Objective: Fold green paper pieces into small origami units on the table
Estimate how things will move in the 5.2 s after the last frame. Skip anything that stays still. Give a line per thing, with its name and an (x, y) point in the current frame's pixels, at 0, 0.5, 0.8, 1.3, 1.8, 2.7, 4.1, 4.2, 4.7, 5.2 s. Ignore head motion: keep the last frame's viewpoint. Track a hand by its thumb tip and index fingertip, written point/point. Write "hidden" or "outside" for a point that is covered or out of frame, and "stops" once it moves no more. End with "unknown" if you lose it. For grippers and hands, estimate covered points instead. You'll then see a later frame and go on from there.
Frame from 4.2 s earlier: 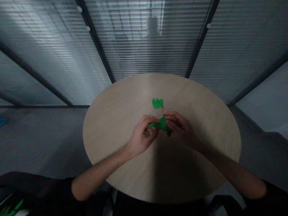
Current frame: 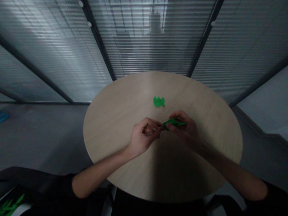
left hand: (162, 130)/(156, 132) (162, 129)/(157, 129) (161, 128)/(156, 129) (163, 127)/(156, 127) (165, 129)/(157, 125) (164, 128)/(162, 130) (163, 129)/(159, 133) (163, 129)/(160, 132) (161, 128)/(159, 131) (161, 126)/(158, 130)
right hand: (167, 125)/(171, 120) (168, 124)/(173, 118) (169, 124)/(174, 119) (168, 125)/(173, 119) (167, 126)/(172, 118) (165, 127)/(170, 119) (164, 128)/(164, 120) (164, 128)/(164, 120) (165, 125)/(166, 118) (167, 122)/(169, 115)

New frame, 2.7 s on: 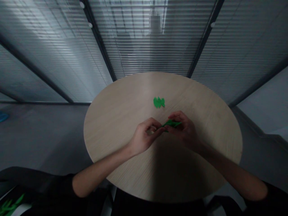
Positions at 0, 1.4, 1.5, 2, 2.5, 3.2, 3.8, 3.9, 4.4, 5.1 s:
green folded origami paper: (171, 124) (167, 125) (167, 125) (168, 123) (169, 121) (165, 125) (161, 123) (161, 124) (156, 129) (154, 130)
left hand: (164, 128)/(162, 130) (163, 129)/(159, 133) (163, 129)/(160, 132) (161, 128)/(159, 132) (161, 126)/(158, 130) (164, 129)/(162, 123) (158, 127)/(159, 122) (158, 126)/(159, 123) (162, 132)/(164, 128) (162, 131)/(161, 128)
right hand: (165, 127)/(170, 119) (164, 128)/(164, 121) (164, 128)/(164, 120) (166, 125)/(166, 118) (167, 122)/(170, 115) (163, 129)/(167, 119) (165, 127)/(166, 121) (166, 125)/(166, 124) (168, 127)/(167, 125) (164, 131)/(164, 129)

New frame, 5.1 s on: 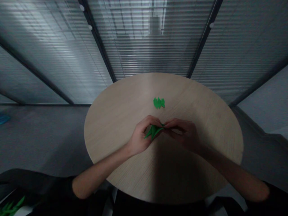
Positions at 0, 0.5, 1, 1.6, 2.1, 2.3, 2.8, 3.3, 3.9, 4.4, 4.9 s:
green folded origami paper: (154, 130) (153, 130) (153, 129) (153, 128) (152, 128) (151, 128) stops
left hand: (162, 131)/(162, 129) (162, 132)/(161, 129) (162, 131)/(159, 129) (163, 132)/(158, 128) (163, 130)/(158, 129) (162, 128)/(156, 128) (160, 127)/(154, 127) stops

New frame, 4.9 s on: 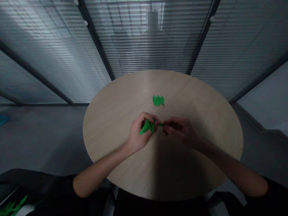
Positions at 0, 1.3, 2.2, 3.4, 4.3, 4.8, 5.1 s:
green folded origami paper: (149, 125) (150, 127) (154, 129) (153, 129) (158, 128) (159, 127) (161, 121)
left hand: (158, 124)/(153, 124) (160, 127)/(154, 127) (160, 132)/(159, 126) (159, 130)/(160, 127) (161, 134)/(162, 124) (161, 134)/(164, 123) (160, 129)/(157, 122)
right hand: (163, 129)/(162, 128) (161, 130)/(160, 130) (162, 128)/(164, 129) (162, 129)/(161, 131) (162, 129)/(162, 129) (161, 128)/(162, 129) (164, 122)/(163, 123)

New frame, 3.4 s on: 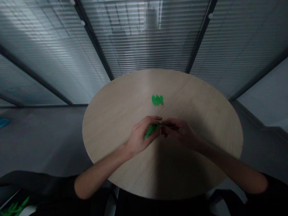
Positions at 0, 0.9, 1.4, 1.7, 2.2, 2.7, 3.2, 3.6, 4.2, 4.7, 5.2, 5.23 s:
green folded origami paper: (152, 129) (158, 128) (158, 126) (160, 121) (159, 118) (162, 123) (162, 121) (161, 123) (163, 121) (162, 124) (157, 129) (157, 129)
left hand: (159, 129)/(159, 127) (161, 134)/(161, 124) (160, 133)/(163, 122) (159, 129)/(156, 122) (153, 121)/(154, 121) (156, 124)/(159, 123) (158, 126)/(160, 125) (157, 128)/(158, 124) (160, 132)/(161, 128) (161, 133)/(161, 119) (163, 133)/(164, 127) (163, 133)/(164, 128)
right hand: (161, 129)/(161, 131) (162, 129)/(161, 129) (161, 128)/(161, 129) (163, 121)/(162, 123) (166, 121)/(162, 127) (163, 127)/(160, 118) (163, 127)/(161, 117) (163, 128)/(161, 119) (165, 124)/(165, 116) (164, 127)/(159, 118) (162, 129)/(162, 119) (162, 129)/(163, 119)

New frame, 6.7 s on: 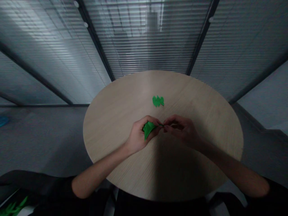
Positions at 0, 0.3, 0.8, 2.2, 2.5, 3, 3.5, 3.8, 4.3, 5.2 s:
green folded origami paper: (149, 128) (149, 128) (149, 128) (155, 124) (158, 126) (164, 129) (168, 122) (166, 123) (163, 121) (160, 128)
left hand: (160, 128)/(158, 127) (160, 128)/(158, 127) (160, 128)/(158, 127) (160, 125)/(159, 125) (161, 128)/(162, 127) (161, 131)/(163, 130) (162, 131)/(156, 126) (163, 133)/(163, 128) (158, 127)/(161, 126) (158, 125)/(157, 123)
right hand: (164, 128)/(165, 127) (164, 126)/(164, 128) (164, 127)/(164, 128) (169, 118)/(166, 119) (168, 124)/(162, 117) (166, 132)/(160, 116) (166, 126)/(169, 123) (164, 130)/(165, 124) (168, 125)/(166, 122) (165, 128)/(164, 126)

